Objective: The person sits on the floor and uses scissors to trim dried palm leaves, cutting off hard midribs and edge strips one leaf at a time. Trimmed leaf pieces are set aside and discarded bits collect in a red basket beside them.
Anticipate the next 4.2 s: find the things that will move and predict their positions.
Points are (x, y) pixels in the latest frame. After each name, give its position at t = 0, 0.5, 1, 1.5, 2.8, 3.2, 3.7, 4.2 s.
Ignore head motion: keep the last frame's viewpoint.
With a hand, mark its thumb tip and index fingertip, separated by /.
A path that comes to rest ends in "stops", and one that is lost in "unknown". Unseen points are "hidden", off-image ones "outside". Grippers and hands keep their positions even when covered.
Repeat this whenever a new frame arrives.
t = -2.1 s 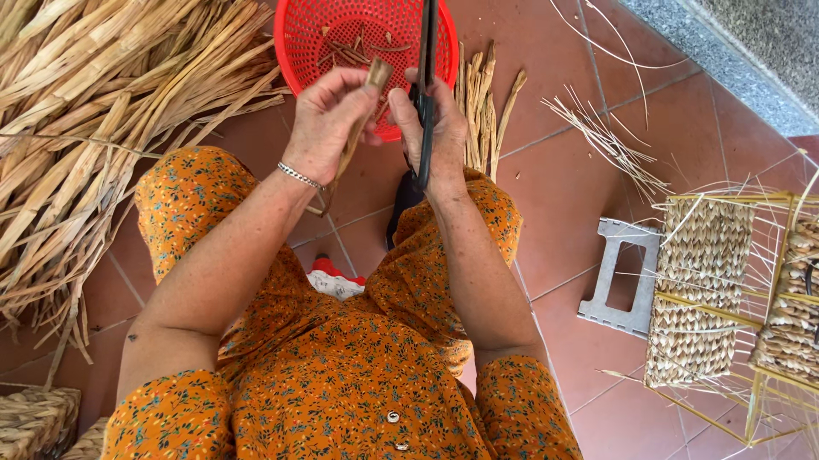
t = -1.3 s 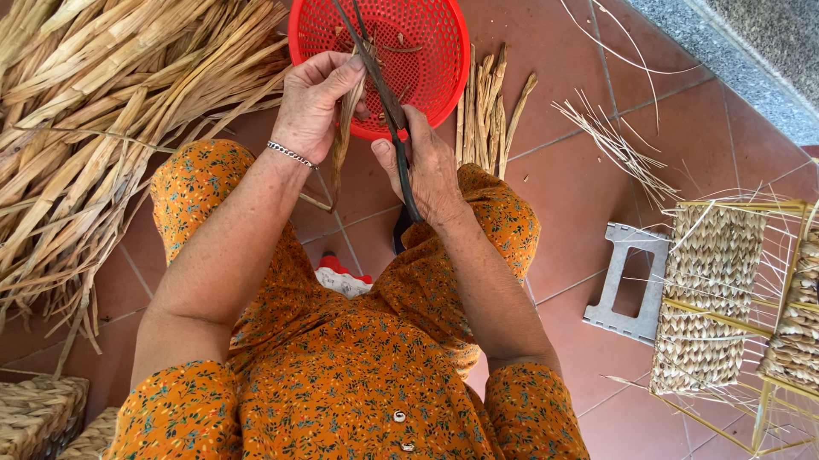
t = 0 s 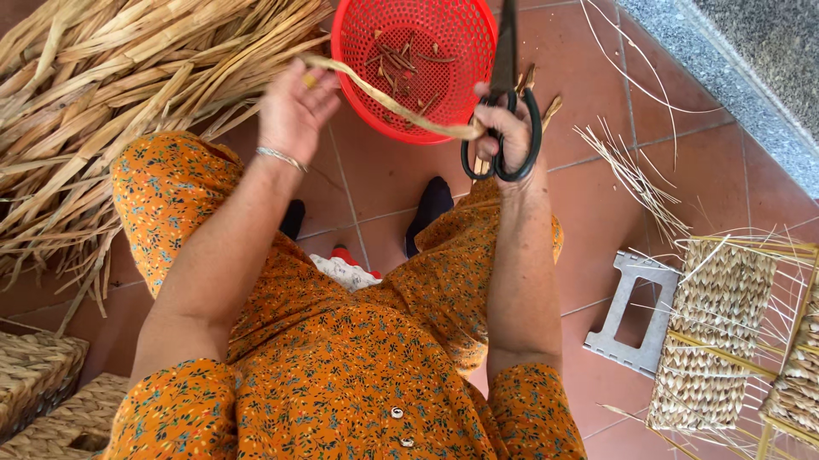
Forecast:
large black scissors: (503, 92) (520, 95) (464, 137) (437, 138) (470, 93) (477, 88) (520, 114) (604, 271)
dried palm leaf: (381, 98) (439, 164) (342, 106) (293, 119) (323, 57) (398, 110) (439, 137) (485, 151)
left hand: (295, 54)/(314, 56) (386, 140)/(388, 199) unknown
right hand: (484, 110)/(481, 90) (488, 108)/(495, 87) (452, 168)/(449, 146) (427, 157)/(432, 158) (491, 84)/(448, 100) (449, 88)/(454, 75) (482, 115)/(512, 85) (579, 252)/(591, 251)

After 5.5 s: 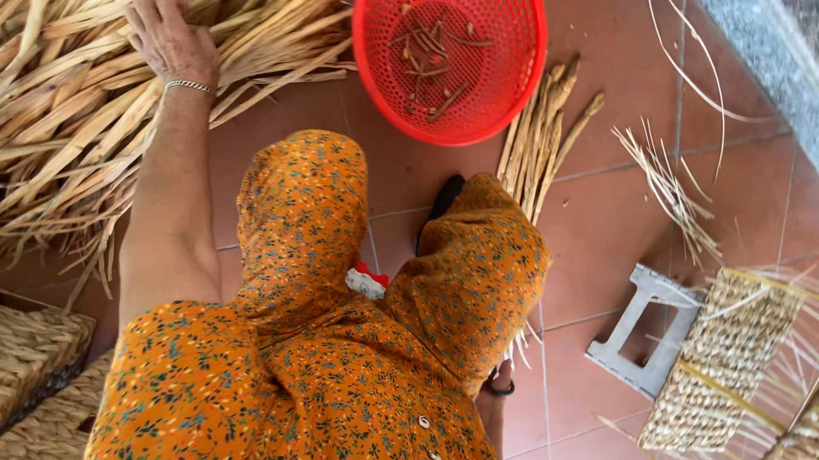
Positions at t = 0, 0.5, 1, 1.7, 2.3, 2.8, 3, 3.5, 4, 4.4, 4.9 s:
large black scissors: (499, 387) (506, 381) (623, 291) (619, 142) (507, 117) (452, 126) (449, 128) (448, 131) (492, 121) (538, 127) (628, 163)
dried palm leaf: hidden hidden hidden (432, 181) (396, 182) (377, 153) (372, 164) (368, 163) (377, 167) (441, 150) (375, 112)
right hand: (482, 352)/(480, 352) (491, 341)/(492, 353) (598, 292)/(585, 296) (552, 134)/(613, 108) (456, 135)/(485, 101) (431, 145)/(463, 111) (428, 149)/(459, 113) (433, 143)/(448, 129) (460, 125)/(467, 123) (503, 122)/(535, 103) (582, 161)/(603, 144)

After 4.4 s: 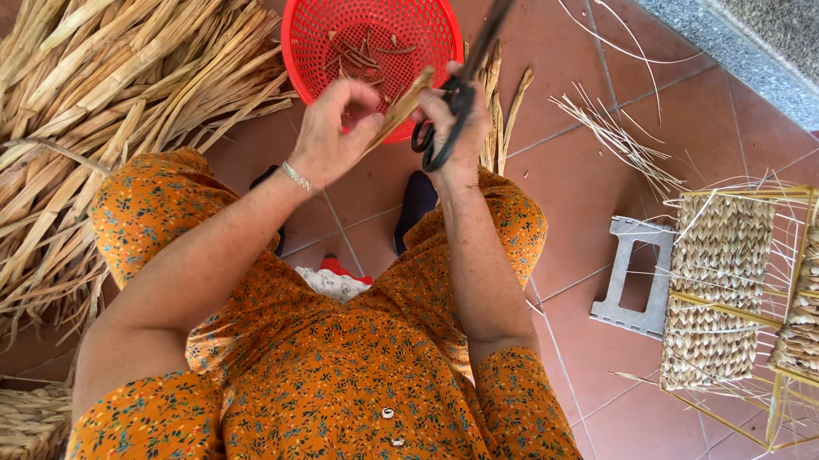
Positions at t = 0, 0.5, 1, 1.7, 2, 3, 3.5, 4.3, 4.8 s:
large black scissors: (461, 87) (551, 99) (477, 162) (423, 110) (422, 108) (650, 169) (599, 289) (512, 351) (536, 258)
dried palm leaf: (381, 130) (313, 110) (276, 187) (299, 92) (302, 91) (431, 138) (499, 181) hidden hidden
left hand: (380, 127)/(378, 111) (158, 9)/(206, 15) outside (297, 96)/(300, 88) (303, 93)/(306, 87) (309, 145)/(298, 132) unknown
right hand: (428, 90)/(453, 68) (511, 109)/(526, 91) (454, 176)/(463, 158) (430, 119)/(411, 119) (431, 114)/(410, 131) (626, 154)/(642, 146) (575, 268)/(580, 273) (542, 325)/(529, 319) (503, 264)/(501, 258)

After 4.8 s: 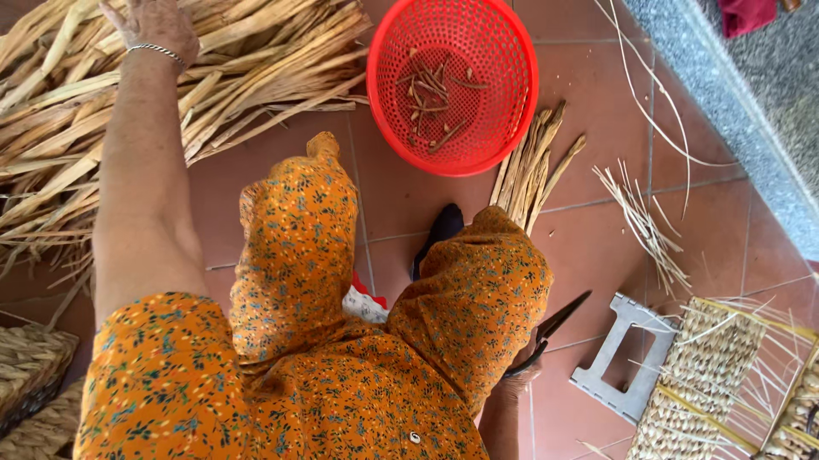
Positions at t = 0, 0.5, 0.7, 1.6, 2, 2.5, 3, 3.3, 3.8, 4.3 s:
large black scissors: (544, 332) (624, 284) (673, 239) (539, 160) (507, 162) (476, 172) (465, 175) (490, 171) (568, 167) (569, 179)
dried palm leaf: hidden (106, 13) (156, 20) (421, 227) (419, 220) (405, 200) (406, 202) (419, 215) (429, 180) (376, 139)
right hand: (510, 329)/(509, 321) (607, 283)/(592, 284) (630, 223)/(659, 213) (487, 168)/(527, 137) (463, 169)/(490, 147) (452, 188)/(485, 161) (453, 184)/(464, 176) (453, 176)/(474, 159) (527, 159)/(550, 148) (519, 189)/(537, 173)

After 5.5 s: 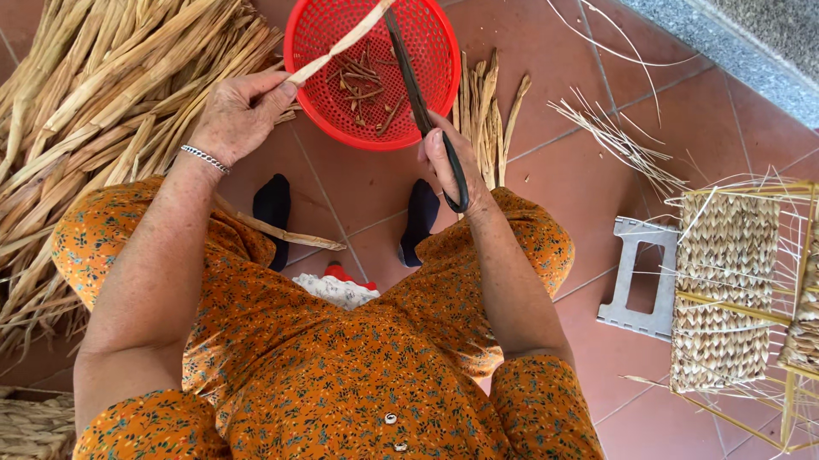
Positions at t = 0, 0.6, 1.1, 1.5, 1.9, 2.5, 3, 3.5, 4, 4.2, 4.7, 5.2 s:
large black scissors: (422, 115) (423, 117) (447, 109) (502, 106) (654, 192) (554, 329) (543, 354) (554, 240) (567, 112) (519, 59) (406, 52) (376, 96)
dried palm leaf: (294, 80) (308, 95) (331, 114) (373, 164) (477, 145) (480, 218) hidden hidden hidden hidden hidden hidden
pair of dried palm leaves: hidden hidden hidden hidden hidden hidden hidden hidden (76, 154) (69, 128) (336, 110) (343, 138)
left hand: (288, 88)/(292, 76) (305, 104)/(302, 98) (331, 125)/(344, 119) (348, 195)/(348, 183) (297, 125)/(297, 113) (421, 152)/(436, 129) (192, 73)/(185, 66) (134, 108)/(110, 85) (145, 88)/(144, 84) (144, 46)/(147, 40) (327, 134)/(329, 108) (287, 45)/(317, 39)
right hand: (431, 130)/(426, 112) (429, 127)/(413, 128) (420, 113)/(429, 110) (473, 109)/(493, 86) (632, 174)/(650, 166) (532, 312)/(551, 316) (525, 345)/(545, 345) (526, 246)/(544, 235) (529, 130)/(548, 101) (487, 79)/(493, 54) (374, 52)/(390, 36) (351, 146)/(356, 94)

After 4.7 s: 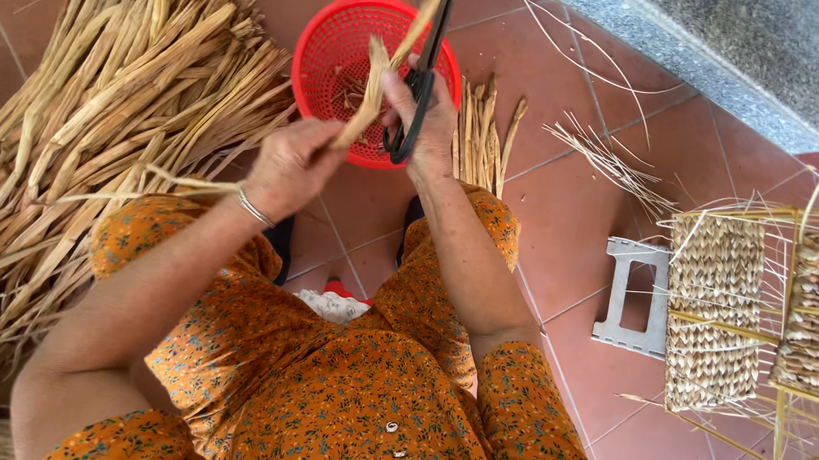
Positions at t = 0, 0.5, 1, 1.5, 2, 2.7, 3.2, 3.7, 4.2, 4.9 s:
large black scissors: (420, 79) (391, 119) (380, 132) (390, 121) (393, 125) (383, 132) (390, 135) (385, 134) (387, 130) (395, 134)
pair of dried palm leaves: (352, 130) (359, 157) (315, 151) (325, 168) (324, 170) (334, 166) (330, 178) (330, 171) (330, 167) (335, 168)
left hand: (343, 153)/(347, 128) (313, 70)/(338, 65) (320, 65)/(316, 56) (353, 89)/(354, 88) (354, 95)/(355, 96) (345, 81)/(358, 68) (355, 98)/(362, 73) (352, 88)/(361, 79) (347, 67)/(340, 72) (367, 77)/(366, 78)
right hand: (390, 79)/(404, 64) (365, 164)/(372, 116) (376, 146)/(378, 119) (394, 141)/(395, 106) (390, 136)/(384, 129) (384, 146)/(387, 120) (376, 150)/(395, 115) (373, 149)/(387, 129) (392, 142)/(388, 121) (395, 145)/(391, 139)

